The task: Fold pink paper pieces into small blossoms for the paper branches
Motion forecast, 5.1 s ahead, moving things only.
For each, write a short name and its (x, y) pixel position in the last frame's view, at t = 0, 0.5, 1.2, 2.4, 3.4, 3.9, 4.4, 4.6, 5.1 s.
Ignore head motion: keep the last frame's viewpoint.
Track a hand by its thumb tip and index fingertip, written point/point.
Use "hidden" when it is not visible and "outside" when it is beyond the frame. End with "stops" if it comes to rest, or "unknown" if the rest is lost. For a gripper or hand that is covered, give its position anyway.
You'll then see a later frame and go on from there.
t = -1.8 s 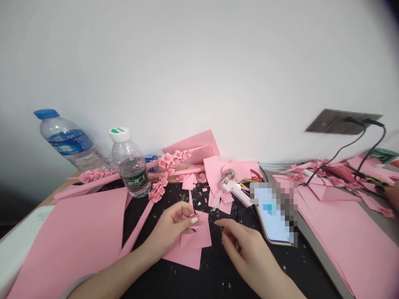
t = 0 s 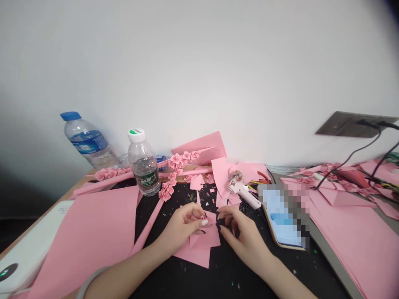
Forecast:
smartphone: (281, 218) (281, 218) (281, 218) (281, 218) (277, 213) (275, 192) (274, 177) (273, 176) (274, 181)
small pink paper blossom: (204, 218) (204, 217) (204, 217) (204, 217) (204, 218) (204, 218) (204, 217) (204, 217) (195, 204)
left hand: (208, 220)/(204, 218) (208, 220)/(203, 218) (209, 218)/(203, 218) (209, 218)/(203, 218) (208, 219)/(203, 219) (208, 219)/(203, 218) (207, 219)/(203, 218) (207, 218)/(202, 217) (198, 203)/(194, 204)
right hand: (227, 226)/(221, 214) (288, 238)/(286, 217) (290, 226)/(292, 205) (288, 224)/(292, 200) (274, 221)/(285, 200) unknown

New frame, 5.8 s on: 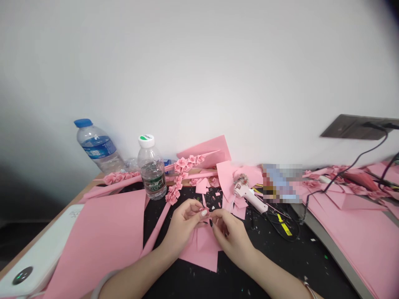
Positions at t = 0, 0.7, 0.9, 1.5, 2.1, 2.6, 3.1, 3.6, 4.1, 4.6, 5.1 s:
left hand: (207, 210)/(203, 210) (210, 216)/(206, 214) (211, 219)/(208, 215) (210, 217)/(208, 214) (210, 218)/(208, 215) (211, 218)/(209, 215) (210, 220)/(208, 216) (211, 219)/(208, 216) (212, 223)/(209, 217) (211, 221)/(208, 215) (210, 218)/(208, 214)

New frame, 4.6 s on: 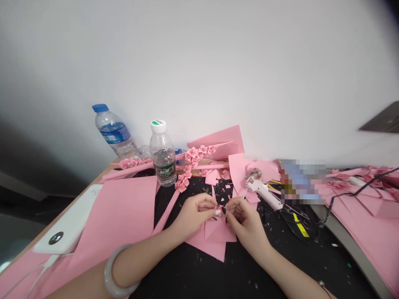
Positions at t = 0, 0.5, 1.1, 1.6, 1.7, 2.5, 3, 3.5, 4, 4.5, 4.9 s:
left hand: (221, 212)/(218, 207) (220, 210)/(218, 205) (220, 208)/(217, 203) (221, 210)/(219, 201) (222, 212)/(221, 204) (224, 217)/(223, 211) (224, 218)/(224, 212) (223, 218)/(225, 212) (223, 220)/(224, 211) (222, 213)/(221, 207) (223, 217)/(221, 209)
right hand: (227, 210)/(228, 210) (227, 210)/(226, 213) (228, 210)/(225, 209) (227, 209)/(226, 208) (227, 207)/(227, 209) (228, 207)/(232, 214) (230, 206)/(235, 214) (229, 208)/(235, 215) (228, 210)/(235, 215) (231, 204)/(233, 209) (226, 211)/(228, 214)

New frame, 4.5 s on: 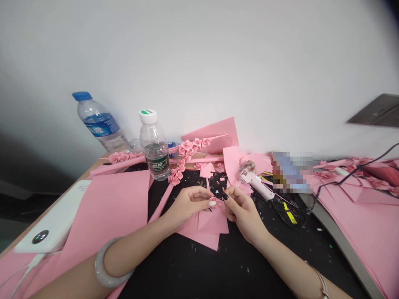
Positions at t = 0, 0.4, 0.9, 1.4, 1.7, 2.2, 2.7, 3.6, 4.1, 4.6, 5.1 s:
small pink paper blossom: (213, 200) (214, 204) (215, 207) (215, 207) (215, 205) (212, 199) (214, 204) (215, 211) (215, 211) (216, 208) (215, 206)
left hand: (215, 204)/(215, 199) (217, 208)/(215, 201) (218, 212)/(216, 205) (218, 212)/(214, 203) (218, 210)/(213, 202) (215, 203)/(215, 197) (216, 208)/(216, 202) (216, 214)/(216, 213) (217, 212)/(217, 214) (219, 214)/(216, 203) (219, 215)/(215, 201)
right hand: (225, 195)/(227, 200) (220, 202)/(222, 205) (219, 200)/(226, 209) (218, 200)/(227, 208) (219, 199)/(228, 208) (225, 192)/(229, 201) (219, 203)/(219, 202) (217, 202)/(225, 208) (216, 202)/(224, 208) (220, 198)/(226, 206) (220, 200)/(225, 207)

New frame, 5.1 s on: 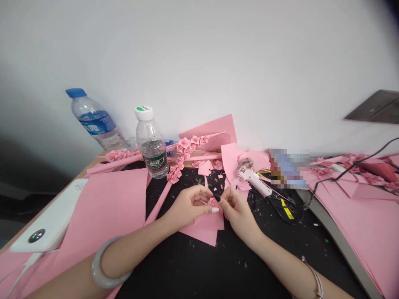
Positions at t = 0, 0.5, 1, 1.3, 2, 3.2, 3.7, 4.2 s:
left hand: (217, 212)/(213, 198) (217, 210)/(213, 199) (216, 206)/(213, 195) (216, 206)/(214, 195) (215, 211)/(217, 203) (213, 209)/(210, 210) (212, 205)/(212, 207) (212, 206)/(212, 208)

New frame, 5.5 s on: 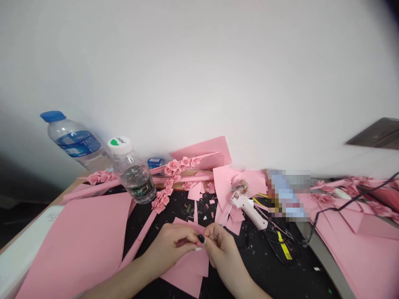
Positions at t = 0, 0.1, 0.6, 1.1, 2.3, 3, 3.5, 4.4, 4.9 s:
small pink paper blossom: (199, 243) (200, 241) (198, 244) (199, 246) (201, 243) (200, 244) (200, 246) (207, 205) (207, 202)
left hand: (199, 245)/(199, 247) (200, 244)/(200, 243) (199, 247)/(200, 240) (200, 248)/(200, 246) (195, 231)/(197, 232) (199, 243)/(203, 251) (200, 245)/(198, 251) (179, 221)/(184, 226) (179, 222)/(187, 220)
right hand: (201, 235)/(206, 241) (202, 234)/(207, 240) (203, 237)/(205, 237) (203, 235)/(209, 243) (208, 234)/(209, 241) (207, 234)/(209, 241) (206, 234)/(210, 240) (215, 203)/(209, 200) (197, 252)/(197, 233)

